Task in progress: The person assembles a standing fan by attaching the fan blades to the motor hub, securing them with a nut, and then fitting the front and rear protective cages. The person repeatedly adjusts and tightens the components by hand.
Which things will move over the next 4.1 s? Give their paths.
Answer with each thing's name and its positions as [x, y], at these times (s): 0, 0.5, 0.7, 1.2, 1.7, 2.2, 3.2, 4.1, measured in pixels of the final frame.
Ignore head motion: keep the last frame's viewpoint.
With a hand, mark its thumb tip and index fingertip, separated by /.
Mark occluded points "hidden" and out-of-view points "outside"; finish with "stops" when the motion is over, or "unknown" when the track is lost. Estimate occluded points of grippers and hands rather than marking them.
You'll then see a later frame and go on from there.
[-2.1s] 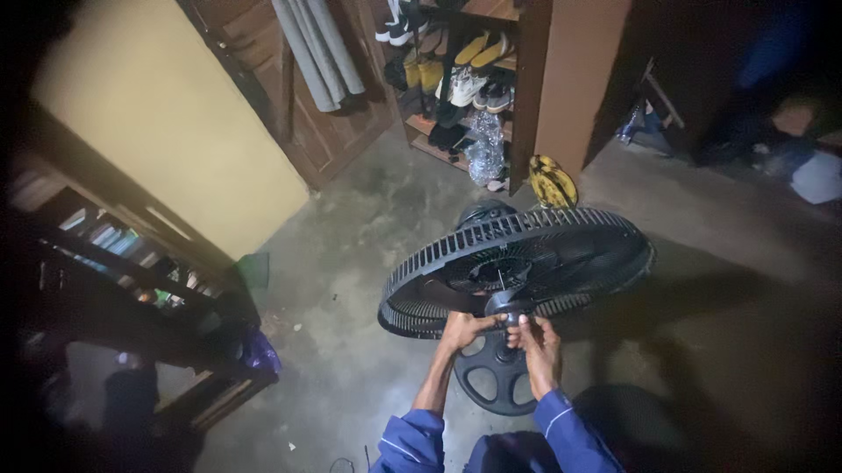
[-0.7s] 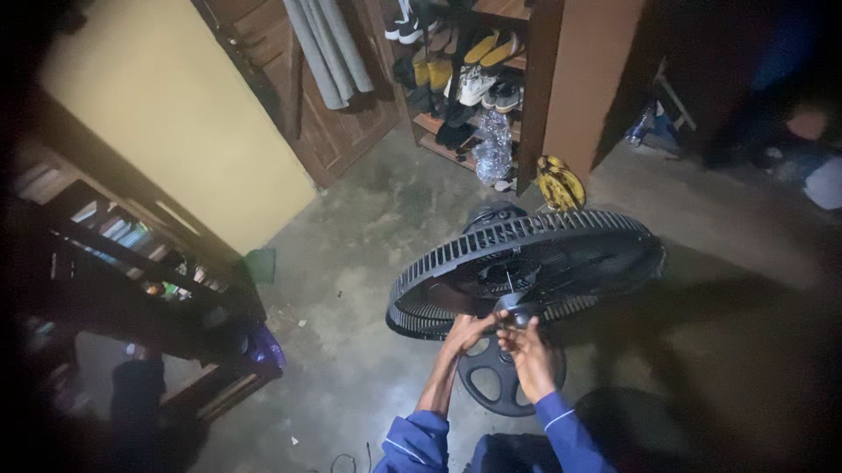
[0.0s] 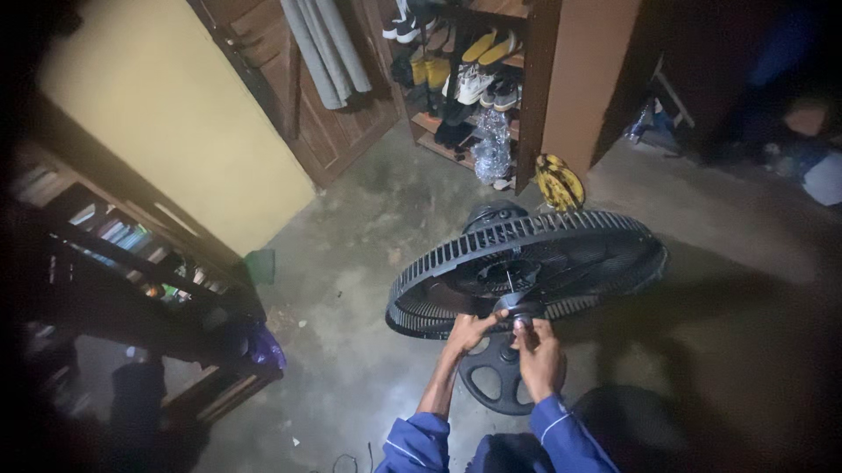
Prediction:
right hand: [518, 326]/[522, 330] [535, 319]/[513, 326] [536, 314]/[510, 334] [526, 319]/[507, 332] [535, 314]/[527, 314] [529, 320]/[512, 324] [527, 327]/[502, 331] [527, 321]/[504, 330]

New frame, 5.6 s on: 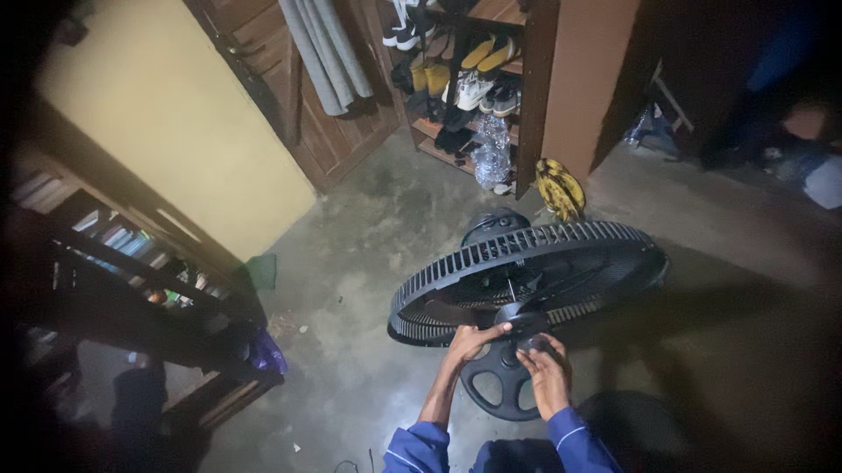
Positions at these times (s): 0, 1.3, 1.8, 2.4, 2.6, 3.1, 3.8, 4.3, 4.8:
small black blade nut: [537, 346] [544, 322] hidden hidden hidden hidden hidden hidden hidden
left hand: [507, 329]/[499, 316] [497, 335]/[467, 309] [477, 324]/[474, 322] [509, 342]/[492, 312] [507, 342]/[495, 322] [504, 341]/[489, 313] [510, 339]/[477, 307] [517, 345]/[492, 313] [518, 343]/[485, 308]
right hand: [535, 352]/[540, 336] [515, 317]/[529, 305] [519, 337]/[542, 321] [516, 335]/[537, 315] [516, 335]/[538, 320] [515, 336]/[538, 323] [539, 329]/[545, 317] [519, 303]/[518, 310] [512, 306]/[516, 301]

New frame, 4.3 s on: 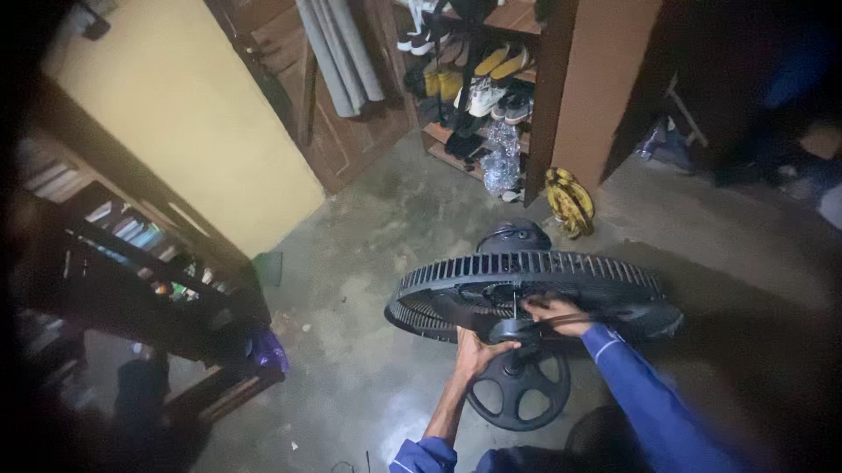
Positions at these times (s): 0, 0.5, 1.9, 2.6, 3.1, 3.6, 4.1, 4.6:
black five-blade fan propeller: [514, 332] [515, 330] [527, 356] [513, 358] [515, 369] [521, 364] [524, 366] [554, 393]
standing fan with rear cage: [529, 297] [526, 294] [534, 276] [531, 268] stops
left hand: [517, 348]/[492, 316] [518, 346]/[485, 311] [523, 374]/[491, 334] [509, 377]/[500, 354] [503, 385]/[503, 338] [479, 368]/[484, 342] [507, 371]/[499, 371] [537, 397]/[526, 410]
right hand: [519, 306]/[519, 313] [512, 310]/[517, 305] [514, 289]/[517, 307] [544, 325]/[545, 330] [541, 374]/[548, 382] [534, 376]/[545, 362] [564, 360]/[581, 354] [615, 378]/[626, 372]

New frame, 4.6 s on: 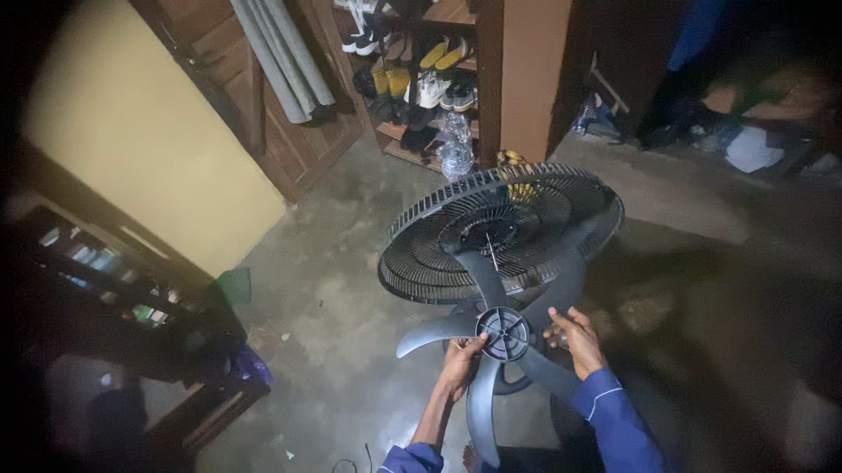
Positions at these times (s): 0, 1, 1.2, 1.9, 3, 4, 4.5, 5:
black five-blade fan propeller: [503, 334] [615, 358] [636, 361] [658, 355] [634, 385] [617, 404] stops
small black blade nut: [558, 338] [665, 406] [687, 420] hidden hidden hidden [651, 381] [647, 372]
left hand: [486, 336]/[478, 348] [610, 404]/[624, 361] [613, 382]/[632, 354] [638, 364]/[609, 376] [621, 381]/[612, 383] [599, 385]/[598, 383] [642, 380]/[641, 380] [645, 367]/[649, 367]
right hand: [552, 313]/[562, 310] [681, 376]/[671, 369] [688, 388]/[684, 392] [679, 369]/[689, 360] [643, 387]/[652, 401] [627, 415]/[630, 422] [641, 376]/[648, 367] [655, 372]/[655, 366]

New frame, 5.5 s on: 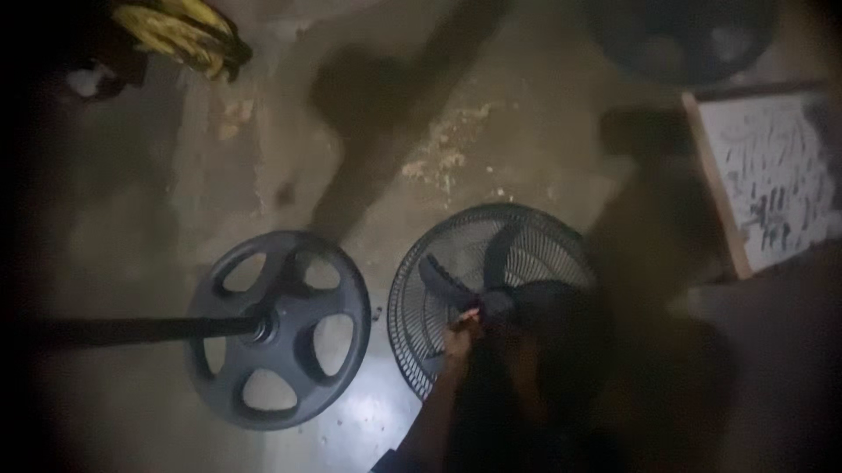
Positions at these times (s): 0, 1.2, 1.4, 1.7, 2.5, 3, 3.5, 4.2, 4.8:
standing fan with rear cage: [92, 331] [92, 331] [92, 331] outside outside [25, 309] [29, 308] [91, 283] outside

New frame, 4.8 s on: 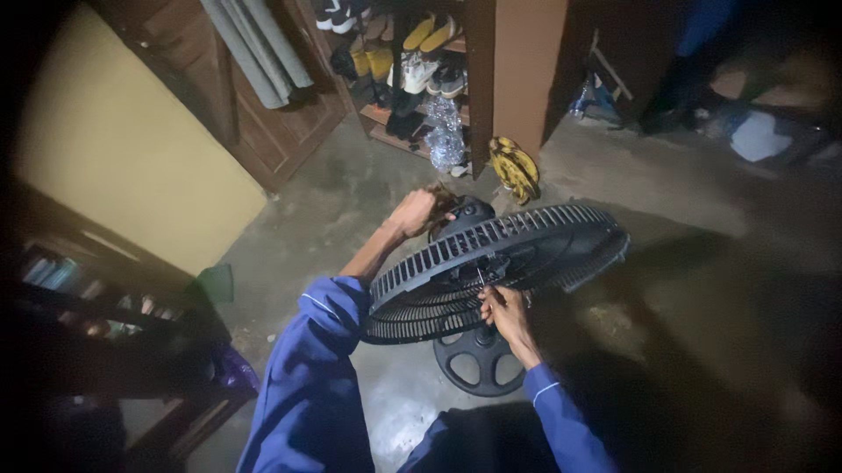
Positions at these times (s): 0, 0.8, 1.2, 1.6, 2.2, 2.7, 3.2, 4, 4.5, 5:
black five-blade fan propeller: [609, 427] [609, 427] [609, 427] [609, 427] [609, 427] [609, 427] [609, 427] [615, 434] [627, 425] [629, 412]
standing fan with rear cage: [492, 271] [480, 272] [480, 284] [467, 291] [412, 282] stops
left hand: [454, 220]/[452, 200] [363, 335]/[346, 279] [344, 338]/[341, 304] [333, 348]/[323, 323] [440, 365]/[425, 343] [642, 404]/[653, 397] [603, 431]/[603, 425] [601, 433]/[581, 414] [612, 424]/[601, 413] [614, 415]/[603, 414]
right hand: [488, 290]/[481, 300] [558, 284]/[560, 279] [610, 258]/[619, 246] [600, 271]/[601, 255] [719, 363]/[709, 350] outside outside [625, 471]/[629, 469] [596, 464]/[595, 464] [642, 454]/[643, 456]

